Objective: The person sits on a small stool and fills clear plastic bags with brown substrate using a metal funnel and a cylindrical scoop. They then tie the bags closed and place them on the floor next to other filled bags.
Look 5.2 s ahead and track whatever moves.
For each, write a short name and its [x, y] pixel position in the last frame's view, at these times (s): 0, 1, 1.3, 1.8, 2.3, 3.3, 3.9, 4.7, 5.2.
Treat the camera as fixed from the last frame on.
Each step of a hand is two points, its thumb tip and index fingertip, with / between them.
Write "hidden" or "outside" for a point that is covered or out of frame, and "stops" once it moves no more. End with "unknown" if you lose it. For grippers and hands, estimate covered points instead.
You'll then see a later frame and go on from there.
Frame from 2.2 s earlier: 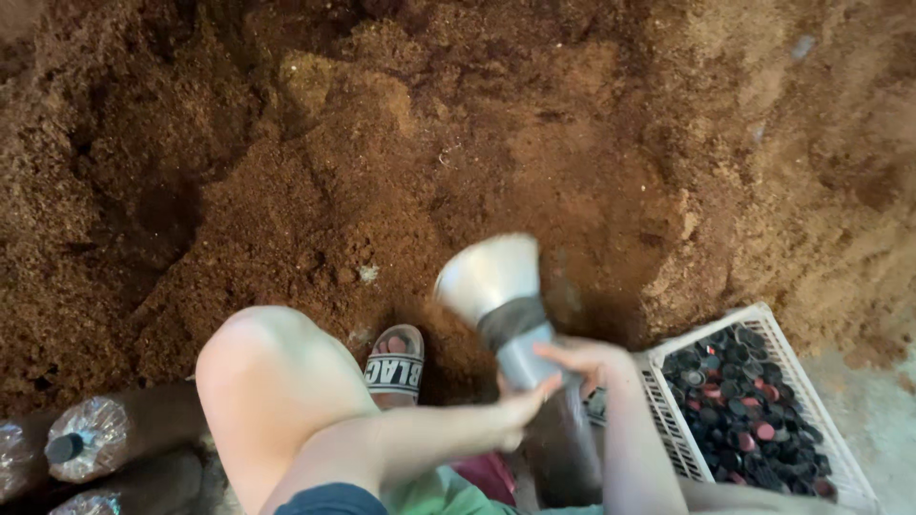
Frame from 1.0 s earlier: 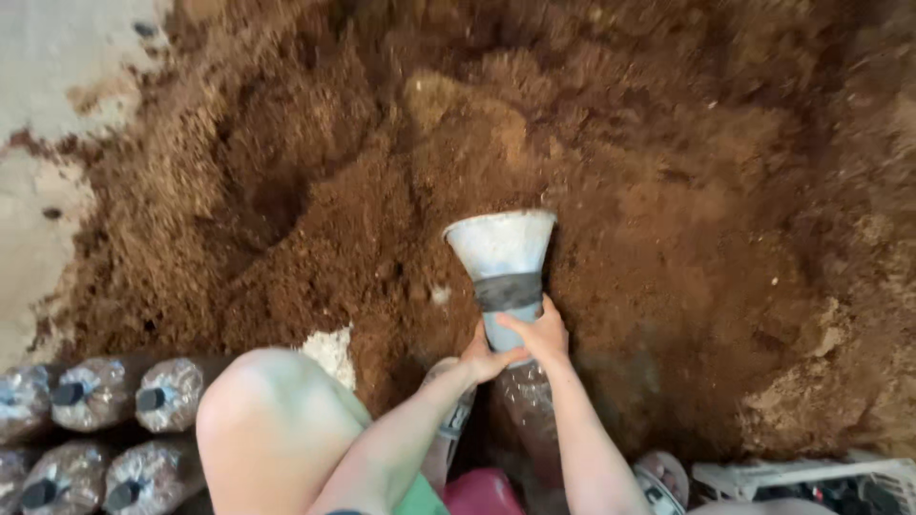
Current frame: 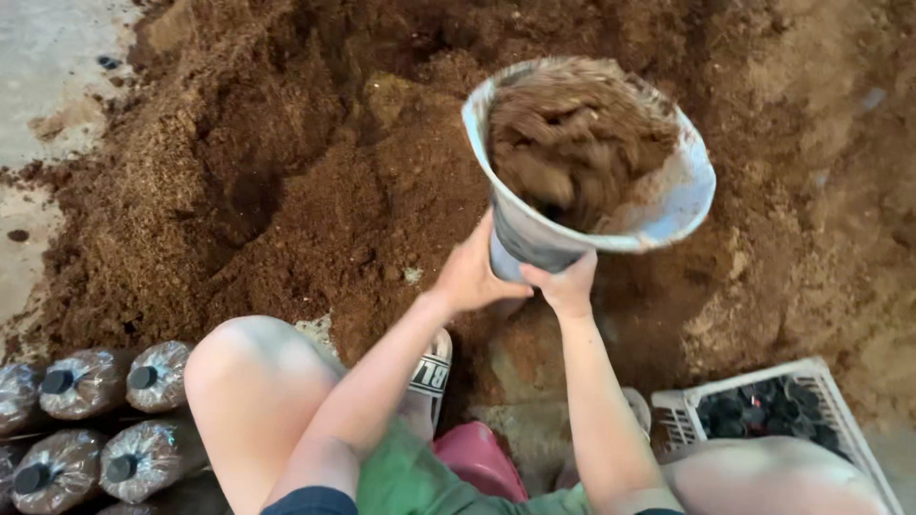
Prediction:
metal funnel with gray tube: [570, 186] [575, 200] [566, 175] [617, 189] [595, 251] stops
clear plastic substrate bag: [512, 309] [508, 306] [498, 298] [500, 268] [507, 268] [496, 272] [502, 256] [496, 267] [506, 240]
left hand: [532, 293]/[493, 203] [520, 305]/[489, 214] [517, 291]/[488, 205] [504, 283]/[491, 225] [484, 237]/[493, 231] [464, 248]/[459, 255] [476, 221]/[469, 235] [473, 258]/[462, 266] [476, 204]/[476, 228]
right hand: [511, 273]/[556, 227] [510, 277]/[544, 235] [512, 249]/[564, 207] [651, 201]/[600, 213] [589, 289]/[563, 277] [523, 254]/[533, 272] [549, 236]/[546, 254] [525, 257]/[534, 267] [556, 220]/[554, 251]

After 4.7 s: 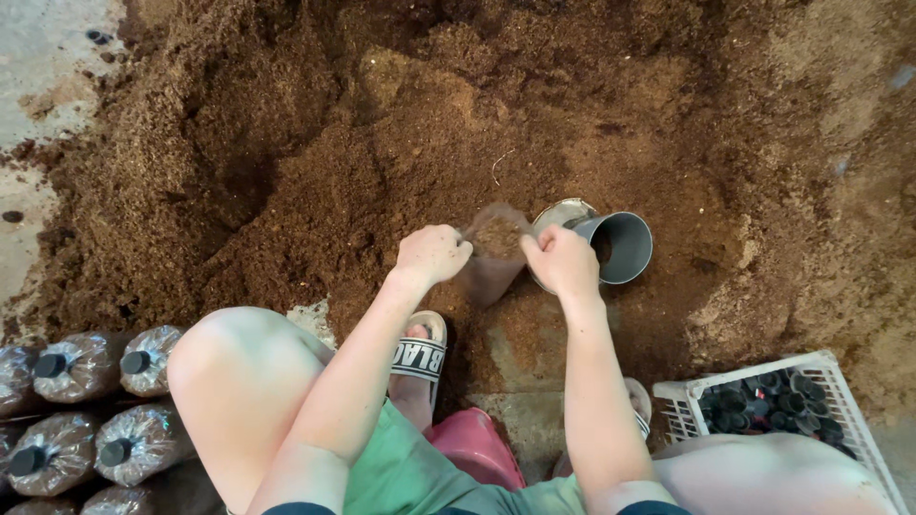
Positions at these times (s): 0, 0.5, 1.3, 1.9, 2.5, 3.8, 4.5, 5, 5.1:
clear plastic substrate bag: [494, 255] [503, 228] [483, 260] [488, 258] [477, 266] [489, 264] [491, 247] [489, 256] [488, 257]
left hand: [470, 246]/[459, 253] [471, 189]/[471, 215] [467, 247]/[453, 259] [467, 227]/[452, 247] [451, 246]/[436, 254] [482, 253]/[454, 268] [471, 230]/[455, 248] [473, 243]/[452, 256] [467, 243]/[452, 255]
right hand: [524, 245]/[533, 255] [556, 208]/[554, 240] [514, 240]/[520, 258] [522, 252]/[531, 270] [505, 257]/[509, 270] [511, 242]/[525, 269] [530, 236]/[532, 259] [512, 235]/[525, 260] [517, 234]/[520, 259]

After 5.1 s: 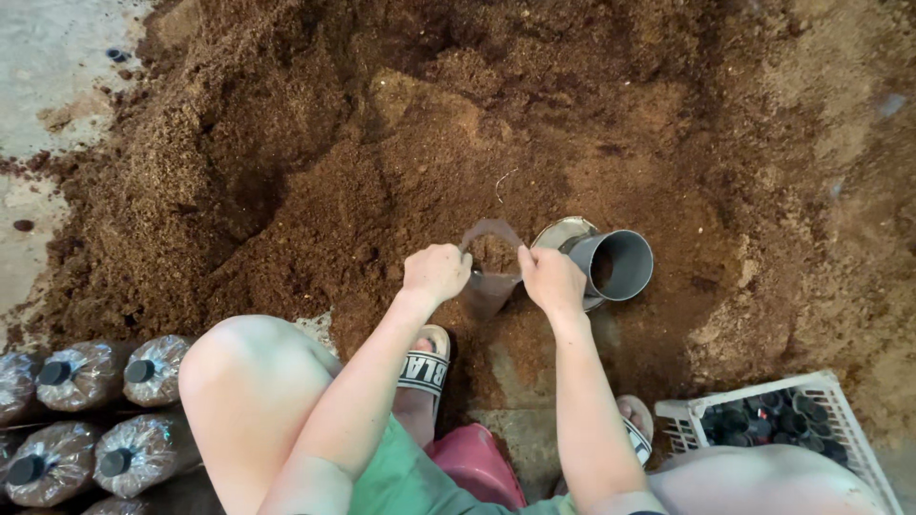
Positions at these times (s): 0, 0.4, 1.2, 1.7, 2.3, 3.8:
clear plastic substrate bag: [491, 270] [504, 249] [490, 270] [505, 264] [497, 274] [513, 288]
left hand: [470, 256]/[456, 268] [480, 213]/[468, 242] [472, 256]/[458, 266] [480, 248]/[466, 264] [481, 260]/[463, 273] [496, 278]/[487, 271]
right hand: [519, 248]/[522, 272] [554, 227]/[555, 259] [518, 252]/[523, 277] [534, 266]/[542, 293] [528, 256]/[531, 282] [538, 275]/[541, 295]

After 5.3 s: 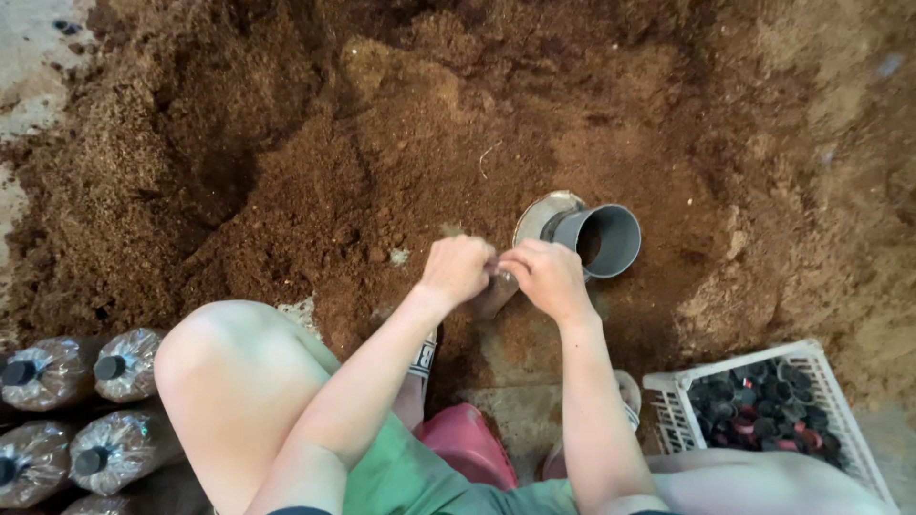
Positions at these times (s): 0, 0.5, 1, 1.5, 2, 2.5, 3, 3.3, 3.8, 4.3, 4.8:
left hand: [489, 268]/[489, 274] [487, 282]/[484, 282] [489, 281]/[485, 281] [487, 282]/[482, 282] [485, 288]/[483, 287] [476, 308]/[469, 234] [488, 278]/[488, 275] [497, 263]/[499, 263] [493, 279]/[491, 276] [500, 269]/[500, 266] [502, 270]/[502, 263]
right hand: [499, 266]/[505, 265] [503, 286]/[506, 275] [522, 277]/[529, 272] [524, 276]/[532, 281] [482, 292]/[486, 281] [492, 278]/[490, 271] [499, 279]/[496, 271] [506, 255]/[506, 252] [495, 279]/[498, 270] [502, 267]/[506, 263] [504, 262]/[503, 258]

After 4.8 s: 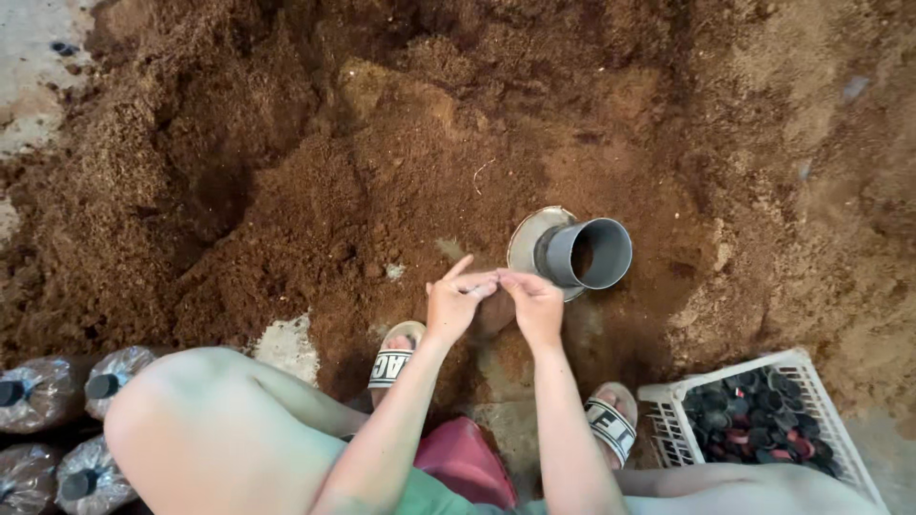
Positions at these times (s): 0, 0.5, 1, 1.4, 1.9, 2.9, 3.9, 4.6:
clear plastic substrate bag: [495, 305] [485, 315] [490, 299] [481, 302] [474, 289] [502, 303] [502, 307] [494, 309]
left hand: [497, 285]/[497, 278] [482, 286]/[479, 283] [492, 270]/[491, 253] [481, 260]/[479, 264] [443, 266]/[441, 268] [520, 326]/[515, 280] [495, 297]/[490, 291] [490, 297]/[489, 289]
right hand: [499, 277]/[498, 273] [493, 283]/[492, 279] [511, 285]/[515, 263] [494, 296]/[492, 279] [513, 294]/[518, 290] [528, 296]/[531, 291] [494, 314]/[498, 273] [503, 291]/[506, 280]

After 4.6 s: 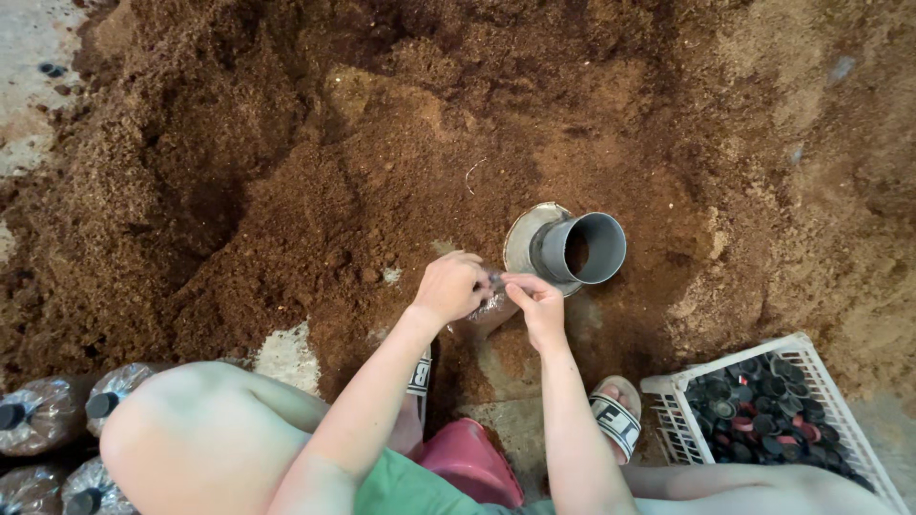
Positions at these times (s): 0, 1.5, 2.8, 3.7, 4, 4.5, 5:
left hand: [487, 294]/[486, 287] [486, 295]/[479, 294] [489, 283]/[488, 275] [491, 281]/[488, 270] [484, 297]/[478, 293] [471, 304]/[468, 287] [458, 295]/[449, 290]
right hand: [500, 287]/[503, 276] [487, 299]/[489, 284] [488, 276]/[488, 270] [488, 270]/[491, 268] [483, 293]/[485, 289] [493, 281]/[494, 278] [498, 309]/[509, 268]

